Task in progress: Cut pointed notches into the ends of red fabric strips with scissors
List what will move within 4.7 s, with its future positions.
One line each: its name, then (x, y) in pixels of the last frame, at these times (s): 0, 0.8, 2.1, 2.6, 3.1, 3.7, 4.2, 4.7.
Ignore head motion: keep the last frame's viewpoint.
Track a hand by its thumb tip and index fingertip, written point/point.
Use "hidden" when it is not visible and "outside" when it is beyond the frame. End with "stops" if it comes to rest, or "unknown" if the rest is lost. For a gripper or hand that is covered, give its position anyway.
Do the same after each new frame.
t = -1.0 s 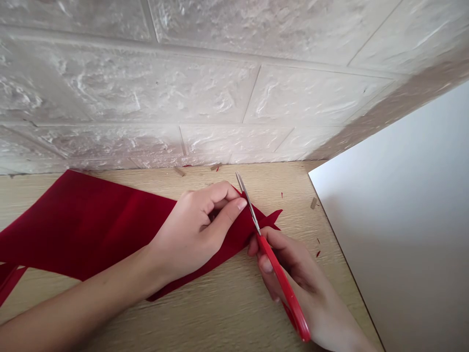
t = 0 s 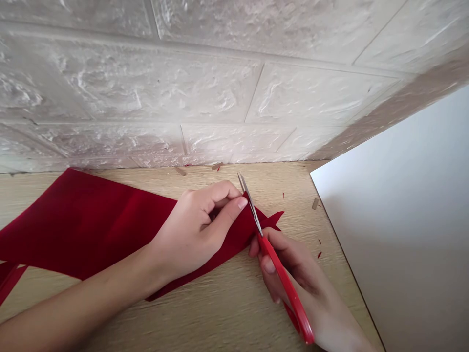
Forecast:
red-handled scissors: (267, 246) (267, 247) (265, 245) (264, 242) (264, 237) (276, 234) (262, 247) (327, 204)
long red fabric strip: (132, 227) (132, 226) (133, 225) (134, 225) (133, 225) (114, 239) (93, 245) (87, 257)
left hand: (242, 199)/(237, 222) (242, 196)/(236, 219) (242, 197)/(233, 219) (241, 198)/(234, 220) (241, 196)/(234, 217) (242, 195)/(233, 216) (243, 198)/(231, 222) (292, 303)/(274, 278)
right hand: (254, 249)/(256, 270) (254, 249)/(256, 271) (251, 250)/(257, 271) (251, 249)/(261, 273) (251, 242)/(255, 263) (260, 243)/(265, 253) (245, 255)/(261, 269) (303, 211)/(296, 214)

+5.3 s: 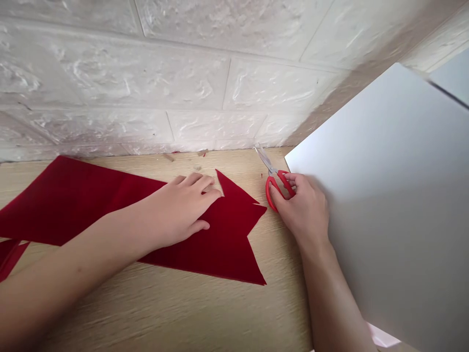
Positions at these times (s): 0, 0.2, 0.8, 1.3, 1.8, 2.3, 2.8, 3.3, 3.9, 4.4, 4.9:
red-handled scissors: (273, 177) (271, 179) (270, 180) (286, 165) (309, 196) (291, 201) (257, 207) (250, 212) stops
long red fabric strip: (132, 200) (131, 201) (134, 219) (135, 224) (130, 214) (132, 210) (123, 203) (120, 200) (123, 200) stops
left hand: (203, 220)/(216, 199) (199, 223)/(218, 202) (238, 261)/(246, 255) (248, 281)/(252, 275) (247, 203)/(244, 210) (249, 197)/(245, 210) (238, 170)/(238, 182) (239, 180)/(236, 194) (239, 182)/(235, 197) stops
right hand: (271, 184)/(280, 179) (272, 185)/(279, 179) (271, 187)/(275, 180) (285, 172)/(283, 172) (261, 212)/(279, 210) (244, 212)/(266, 212) (241, 217)/(244, 218) (234, 218)/(240, 225) stops

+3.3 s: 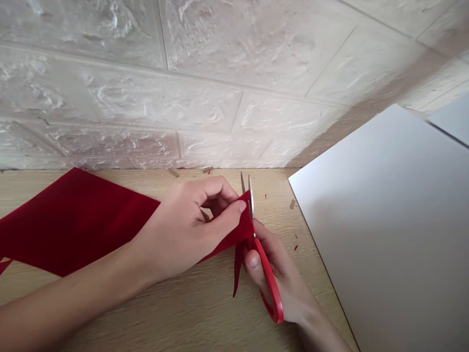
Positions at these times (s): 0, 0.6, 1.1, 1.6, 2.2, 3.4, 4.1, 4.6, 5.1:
red-handled scissors: (256, 242) (258, 243) (257, 243) (256, 243) (255, 240) (258, 235) (279, 201) (271, 198) (276, 196)
long red fabric strip: (121, 223) (124, 223) (125, 223) (125, 223) (126, 222) (127, 222) (134, 243) (146, 256) (146, 256)
left hand: (246, 206)/(242, 221) (247, 208)/(241, 224) (246, 208)/(240, 226) (245, 208)/(238, 226) (245, 208)/(239, 226) (245, 206)/(237, 226) (271, 338)/(253, 314) unknown
right hand: (241, 250)/(245, 253) (241, 251)/(244, 255) (238, 249)/(241, 255) (239, 249)/(244, 256) (237, 247)/(242, 254) (244, 239)/(247, 249) (273, 207)/(281, 201) (272, 204)/(281, 199) (271, 201)/(281, 196)

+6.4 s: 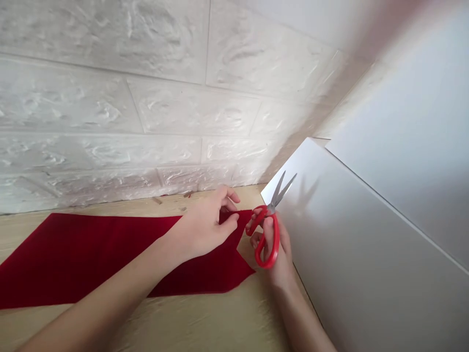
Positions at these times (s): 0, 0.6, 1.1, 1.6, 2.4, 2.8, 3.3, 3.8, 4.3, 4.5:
red-handled scissors: (270, 213) (248, 227) (249, 219) (246, 228) (245, 227) (243, 228) stops
long red fabric strip: (126, 251) (139, 233) (130, 237) (146, 230) stops
left hand: (237, 217)/(238, 208) (238, 202)/(241, 198) (235, 214)/(238, 218) (241, 195)/(241, 201) (234, 196)/(240, 193) (236, 196)/(240, 193) (234, 194)/(240, 194) stops
right hand: (265, 211)/(254, 216) (238, 224)/(232, 227) (241, 220)/(231, 222) (236, 226)/(233, 226) (235, 224)/(233, 227) (234, 226)/(229, 227) (233, 228)/(229, 227) (232, 228)/(228, 228) stops

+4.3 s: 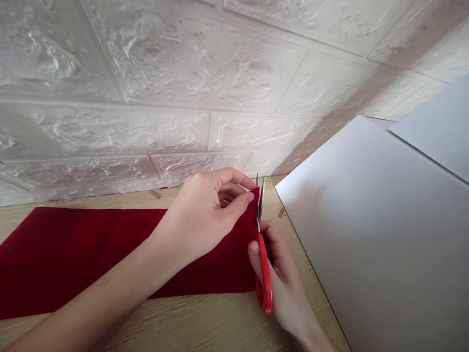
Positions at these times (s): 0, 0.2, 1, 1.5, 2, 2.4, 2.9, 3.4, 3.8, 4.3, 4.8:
right hand: (246, 236)/(241, 234) (247, 235)/(243, 237) (244, 232)/(245, 241) (248, 232)/(249, 244) (246, 234)/(245, 242) (248, 231)/(245, 241) (246, 233)/(245, 242) (247, 235)/(243, 236) stops

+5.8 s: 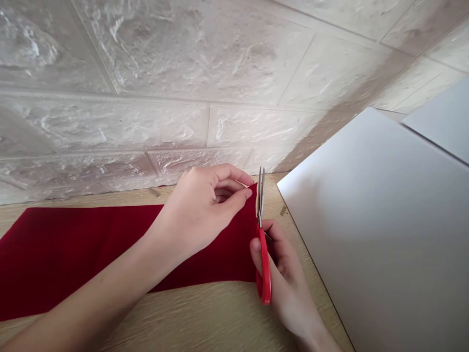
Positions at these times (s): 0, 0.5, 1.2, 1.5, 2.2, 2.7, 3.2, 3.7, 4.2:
left hand: (252, 191)/(256, 190) (253, 193)/(257, 192) (253, 190)/(254, 197) (251, 188)/(253, 194) (250, 189)/(252, 198) stops

